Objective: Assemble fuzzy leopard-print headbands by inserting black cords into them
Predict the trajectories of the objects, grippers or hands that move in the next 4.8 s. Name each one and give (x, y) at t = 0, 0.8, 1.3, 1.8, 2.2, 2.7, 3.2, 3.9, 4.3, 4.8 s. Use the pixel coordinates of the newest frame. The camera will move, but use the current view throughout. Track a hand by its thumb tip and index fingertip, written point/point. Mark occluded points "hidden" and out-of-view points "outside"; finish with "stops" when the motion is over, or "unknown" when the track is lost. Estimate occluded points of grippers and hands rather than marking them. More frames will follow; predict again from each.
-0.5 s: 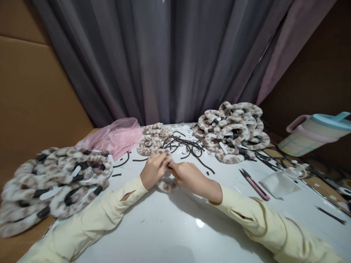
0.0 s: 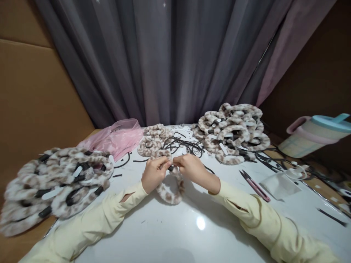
fuzzy leopard-print headband with black cord binding: (170, 186) (164, 168) (164, 165) (164, 165) (165, 168) (167, 166) (169, 162) (166, 163) (165, 174) (169, 183)
left hand: (171, 161)/(168, 170) (162, 153)/(161, 153) (165, 154)/(163, 155) (163, 153)/(162, 154) (170, 157)/(166, 161) (172, 154)/(165, 163) (172, 169)/(171, 170) (164, 161)/(167, 161) (168, 157)/(167, 164) (174, 162)/(170, 169)
right hand: (180, 165)/(176, 169) (173, 171)/(166, 158) (171, 166)/(169, 163) (171, 169)/(164, 162) (170, 162)/(168, 170) (172, 163)/(177, 175) (169, 169)/(180, 179) (165, 169)/(168, 178) (183, 162)/(173, 163) (181, 161)/(175, 164)

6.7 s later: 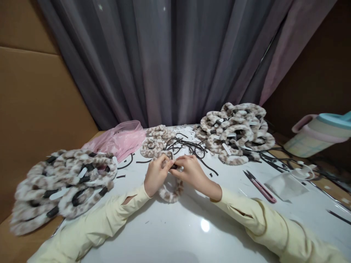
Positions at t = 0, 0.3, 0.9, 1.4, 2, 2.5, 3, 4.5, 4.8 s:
fuzzy leopard-print headband with black cord binding: (170, 186) (171, 185) (172, 186) (171, 181) (170, 180) (170, 181) (168, 169) (167, 171) (165, 177)
left hand: (173, 159)/(170, 166) (172, 160)/(169, 166) (173, 162)/(170, 167) (170, 156)/(167, 162) (169, 152)/(165, 159) (170, 153)/(165, 160) (170, 150)/(162, 161) (170, 158)/(167, 162) (169, 157)/(167, 164)
right hand: (172, 169)/(172, 171) (172, 169)/(171, 172) (173, 170)/(168, 174) (172, 167)/(173, 156) (174, 164)/(173, 160) (174, 165)/(170, 161) (173, 173)/(170, 166) (172, 170)/(169, 170) (175, 167)/(168, 165)

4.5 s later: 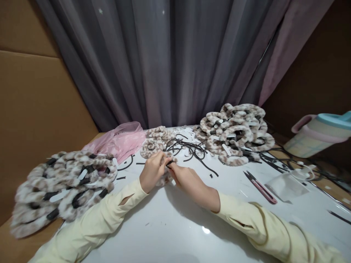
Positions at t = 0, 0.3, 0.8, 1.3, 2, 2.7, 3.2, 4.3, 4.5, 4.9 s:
fuzzy leopard-print headband with black cord binding: (167, 172) (165, 179) (167, 183) (167, 182) (182, 191) (197, 187) (198, 190) (196, 185) (195, 187) (195, 188)
left hand: (170, 159)/(167, 164) (169, 158)/(167, 165) (170, 158)/(168, 163) (172, 163)/(170, 165) (179, 188)/(178, 187) (206, 174)/(202, 189) (207, 182)/(200, 193) (199, 182)/(202, 182) (196, 183)/(205, 181) (197, 187)/(208, 184)
right hand: (172, 171)/(169, 171) (175, 168)/(168, 166) (172, 160)/(174, 166) (171, 159)/(174, 163) (177, 180)/(184, 187) (209, 185)/(202, 181) (208, 187)/(206, 168) (208, 184)/(204, 180) stops

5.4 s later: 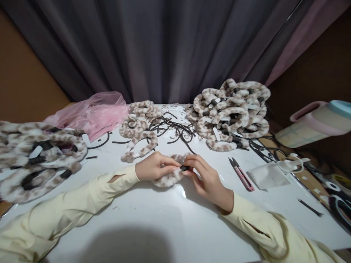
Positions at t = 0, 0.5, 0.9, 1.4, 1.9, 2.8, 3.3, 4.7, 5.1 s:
fuzzy leopard-print headband with black cord binding: (171, 172) (168, 176) (165, 175) (166, 175) (165, 176) (176, 160) (169, 156) stops
left hand: (176, 168)/(181, 168) (184, 176)/(181, 179) (183, 166)/(174, 175) (184, 178)/(185, 172) (186, 180)/(184, 180) (186, 158)/(182, 163) (184, 160)/(178, 168) (184, 163)/(175, 166) (183, 163)/(173, 165)
right hand: (187, 171)/(182, 168) (186, 177)/(177, 173) (183, 178)/(177, 174) (185, 178)/(177, 166) (185, 181)/(176, 169) (171, 173)/(182, 189) (182, 170)/(187, 174) (182, 172)/(184, 178) (257, 200)/(250, 211)

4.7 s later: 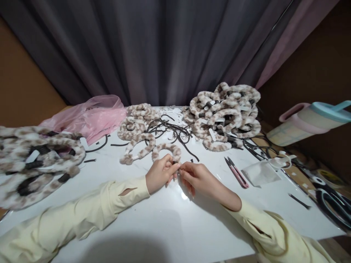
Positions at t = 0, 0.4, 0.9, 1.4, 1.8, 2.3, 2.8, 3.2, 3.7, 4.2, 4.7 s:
white glue bottle: (262, 173) (262, 173) (262, 173) (265, 173) (268, 172) (268, 170) (267, 168) (267, 164) (226, 158) (202, 163) (199, 164)
right hand: (180, 172)/(182, 178) (250, 194)/(245, 206) (259, 172)/(278, 170) unknown

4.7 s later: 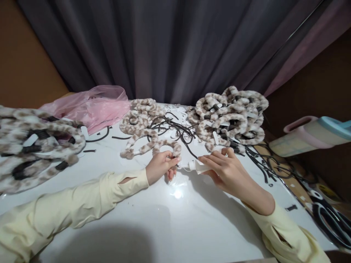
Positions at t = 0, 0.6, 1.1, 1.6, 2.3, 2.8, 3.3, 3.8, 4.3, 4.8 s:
white glue bottle: (202, 167) (203, 167) (202, 167) (203, 167) (202, 166) (205, 166) (205, 167) (248, 153) (269, 169) (271, 171)
right hand: (204, 166)/(199, 163) (207, 165)/(199, 163) (208, 164)/(199, 163) (208, 164)/(199, 163) (208, 164)/(200, 163) (211, 164)/(202, 163) (209, 168)/(201, 164) (242, 159)/(239, 148) (267, 166)/(267, 166) (279, 176)/(291, 170)

